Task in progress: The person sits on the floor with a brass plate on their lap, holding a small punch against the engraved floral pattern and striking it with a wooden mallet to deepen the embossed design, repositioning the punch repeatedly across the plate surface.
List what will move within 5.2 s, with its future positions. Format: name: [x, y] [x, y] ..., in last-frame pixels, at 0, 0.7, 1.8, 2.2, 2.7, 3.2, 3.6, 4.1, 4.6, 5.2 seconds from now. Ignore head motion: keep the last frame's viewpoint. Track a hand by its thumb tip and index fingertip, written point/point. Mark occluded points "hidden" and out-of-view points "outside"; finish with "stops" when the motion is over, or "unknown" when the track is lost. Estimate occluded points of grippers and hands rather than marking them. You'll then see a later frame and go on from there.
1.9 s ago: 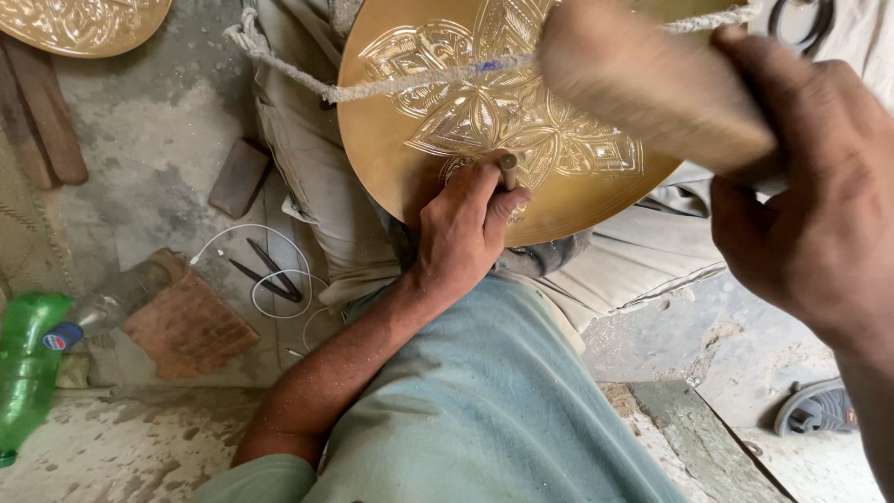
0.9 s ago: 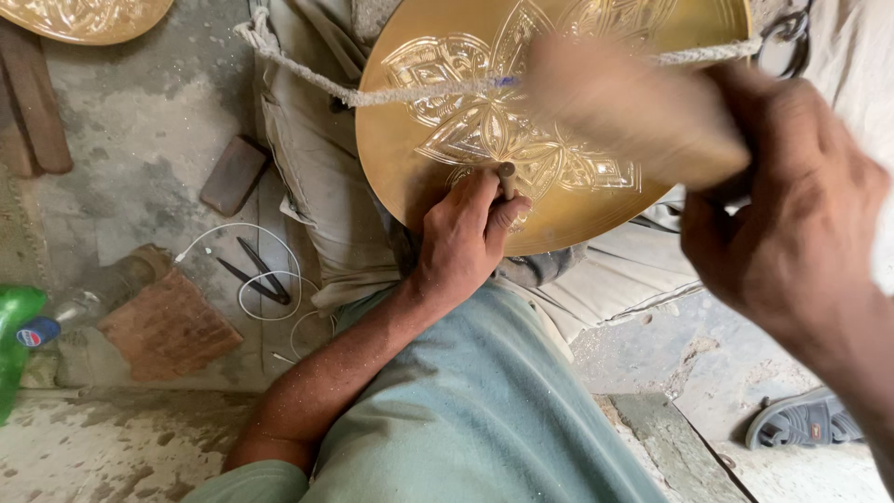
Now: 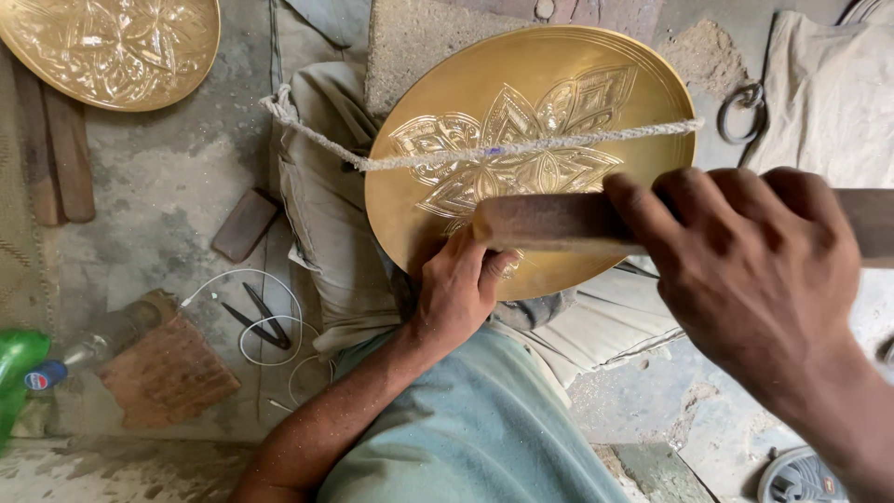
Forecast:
wooden mallet stick: [684, 224] [628, 181] [617, 205] [665, 222] [615, 208] [617, 222] [576, 209] [633, 226] [662, 234] [659, 277]
small metal punch: hidden [492, 239] [478, 239] hidden hidden hidden hidden hidden hidden [352, 243]
left hand: [516, 253]/[497, 230] [513, 252]/[495, 238] [504, 255]/[483, 240] [508, 254]/[489, 241] [498, 257]/[481, 241] [498, 258]/[484, 244] [499, 260]/[479, 248] [491, 262]/[481, 245] [499, 258]/[484, 253] [393, 244]/[360, 223]
right hand: [675, 212]/[637, 170] [650, 223]/[650, 168] [626, 211]/[621, 148] [638, 223]/[622, 178] [615, 211]/[600, 147] [631, 220]/[609, 167] [598, 213]/[581, 156] [599, 212]/[597, 182] [588, 229]/[578, 184] [559, 306]/[668, 301]

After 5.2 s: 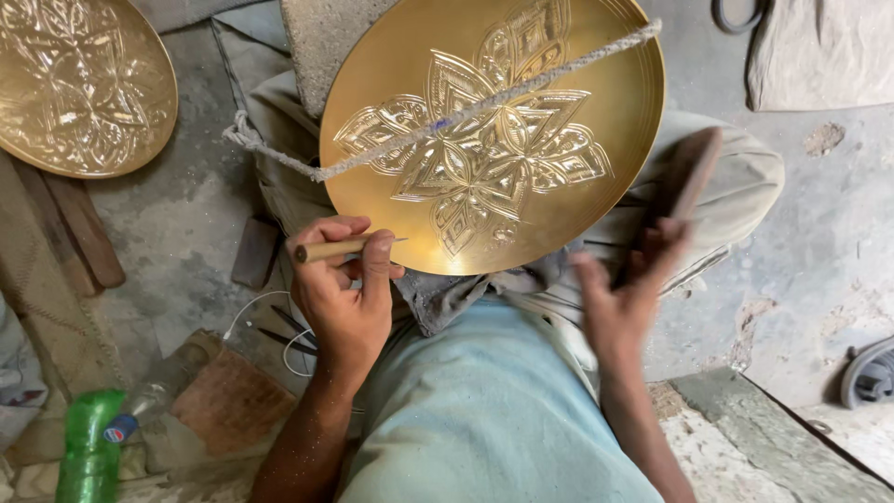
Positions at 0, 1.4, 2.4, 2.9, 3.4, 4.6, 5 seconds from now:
wooden mallet stick: [676, 203] [743, 190] [754, 164] [681, 234] [724, 209] [705, 244] [676, 265]
small metal punch: [346, 249] [533, 205] [522, 210] [531, 210] [535, 214] [530, 228] [527, 229]
left hand: [386, 239]/[349, 227] [530, 237]/[536, 192] [521, 237]/[524, 198] [526, 243]/[527, 207] [528, 244]/[526, 209] [517, 255]/[527, 219] [514, 254]/[530, 217]
right hand: [575, 257]/[691, 225] [683, 241]/[729, 199] [692, 233]/[719, 191] [691, 244]/[683, 213] [696, 246]/[694, 204] [667, 265]/[673, 232] [679, 274]/[698, 242]

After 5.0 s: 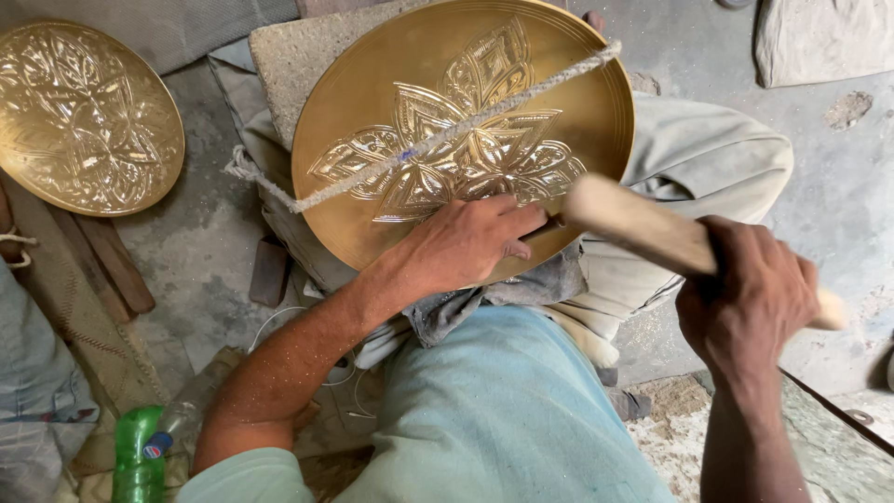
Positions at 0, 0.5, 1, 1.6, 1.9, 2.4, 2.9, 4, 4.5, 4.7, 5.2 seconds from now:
wooden mallet stick: [698, 251] [693, 262] [681, 265] [733, 245] [748, 227] [720, 195] [723, 170] [671, 153] [695, 246] [701, 248] [733, 260]
small metal punch: [542, 228] [550, 231] [542, 234] [552, 203] [561, 211] [555, 199] [515, 204] hidden [559, 197] [560, 210] [558, 225]
left hand: [530, 253]/[543, 216] [533, 254]/[552, 219] [533, 248]/[546, 219] [548, 230]/[562, 181] [543, 228]/[569, 193] [538, 222]/[557, 190] [530, 217]/[517, 192] [513, 226]/[496, 223] [540, 206]/[565, 187] [531, 216]/[572, 193] [527, 225]/[560, 215]
right hand: [703, 260]/[719, 226] [699, 279]/[721, 244] [695, 282]/[697, 256] [694, 260]/[734, 233] [692, 248]/[727, 214] [698, 220]/[701, 183] [702, 162]/[701, 137] [650, 146]/[646, 134] [695, 256]/[709, 232] [693, 270]/[718, 246] [658, 283]/[683, 250]

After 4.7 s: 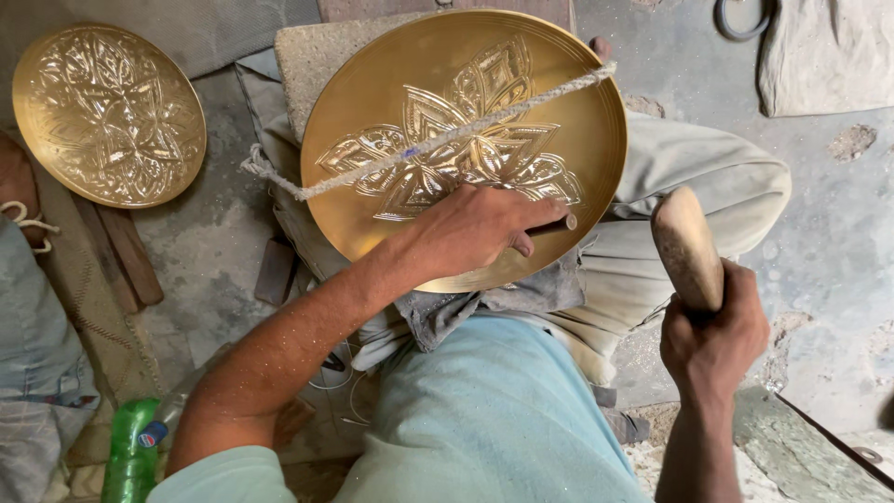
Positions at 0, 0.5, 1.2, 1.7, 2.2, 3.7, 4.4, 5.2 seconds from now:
wooden mallet stick: [696, 272] [725, 286] [663, 251] [647, 199] [621, 203] [718, 231] [681, 193] [616, 188]
small metal punch: [552, 226] [550, 241] [550, 232] [487, 233] hidden [545, 219] [502, 216] [467, 254]
left hand: [523, 230]/[564, 211] [519, 239]/[552, 232] [520, 235]/[557, 221] [499, 230]/[484, 212] [487, 248]/[473, 242] [521, 230]/[545, 205] [503, 228]/[508, 195] [486, 241]/[459, 220]
right hand: [687, 294]/[713, 271] [650, 304]/[675, 273] [659, 274]/[674, 243] [659, 183]/[659, 175] [613, 180]/[609, 163] [717, 221]/[727, 203] [679, 185]/[688, 169] [606, 181]/[606, 174]

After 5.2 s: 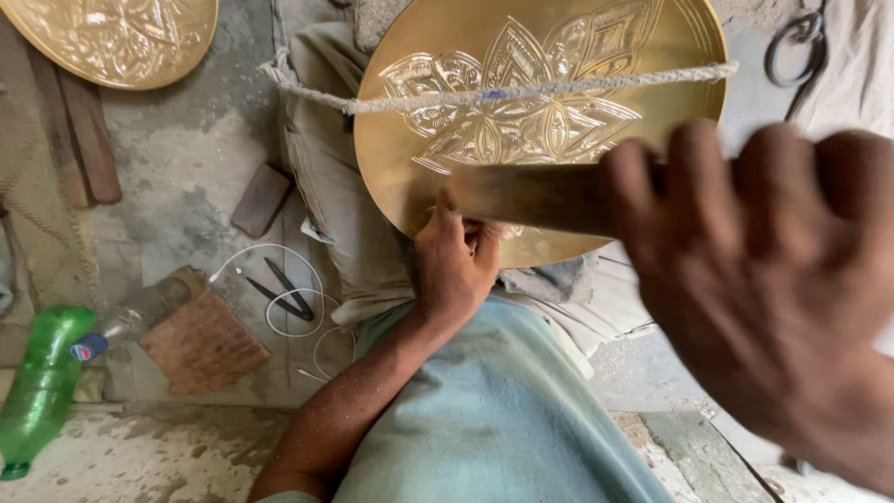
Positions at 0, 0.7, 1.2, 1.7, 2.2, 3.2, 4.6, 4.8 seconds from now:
wooden mallet stick: [670, 200] [788, 215] [714, 214] [712, 213] [664, 197] [708, 249] [680, 209] [676, 205]
small metal punch: [471, 229] [537, 203] [544, 196] [527, 195] [478, 215] [534, 212] [509, 206] hidden
left hand: [493, 221]/[472, 192] [524, 225]/[542, 189] [518, 214]/[544, 186] [527, 221]/[524, 187] [502, 223]/[476, 215] [526, 225]/[533, 201] [519, 223]/[513, 177] [515, 220]/[498, 193]
right hand: [661, 190]/[666, 183] [711, 244]/[769, 203] [704, 242]/[711, 207] [705, 218]/[728, 180] [659, 185]/[649, 149] [729, 275]/[733, 216] [694, 224]/[700, 170] [684, 217]/[691, 162]

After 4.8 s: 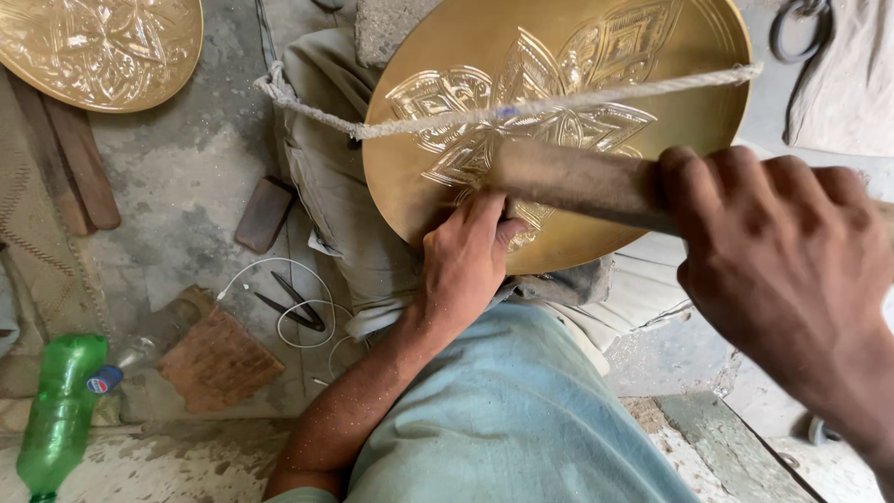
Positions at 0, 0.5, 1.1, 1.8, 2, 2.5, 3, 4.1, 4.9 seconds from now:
wooden mallet stick: [691, 200] [661, 192] [642, 194] [693, 298] [689, 295] [702, 265] [633, 318] [690, 210] [729, 254]
small metal punch: hidden hidden hidden [553, 239] [556, 234] [525, 214] [542, 255] [479, 210] [297, 252]
left hand: [524, 221]/[505, 194] [511, 226]/[480, 221] [508, 231]/[479, 215] [519, 250]/[557, 231] [526, 247]/[552, 227] [504, 235]/[527, 207] [513, 258]/[542, 243] [497, 217]/[473, 208] [316, 242]/[305, 244]
right hand: [700, 211]/[705, 156] [658, 187]/[651, 122] [675, 212]/[664, 138] [668, 320]/[703, 292] [674, 311]/[699, 279] [686, 299]/[731, 255] [627, 339]/[653, 303] [665, 194]/[640, 164] [690, 238]/[705, 236]

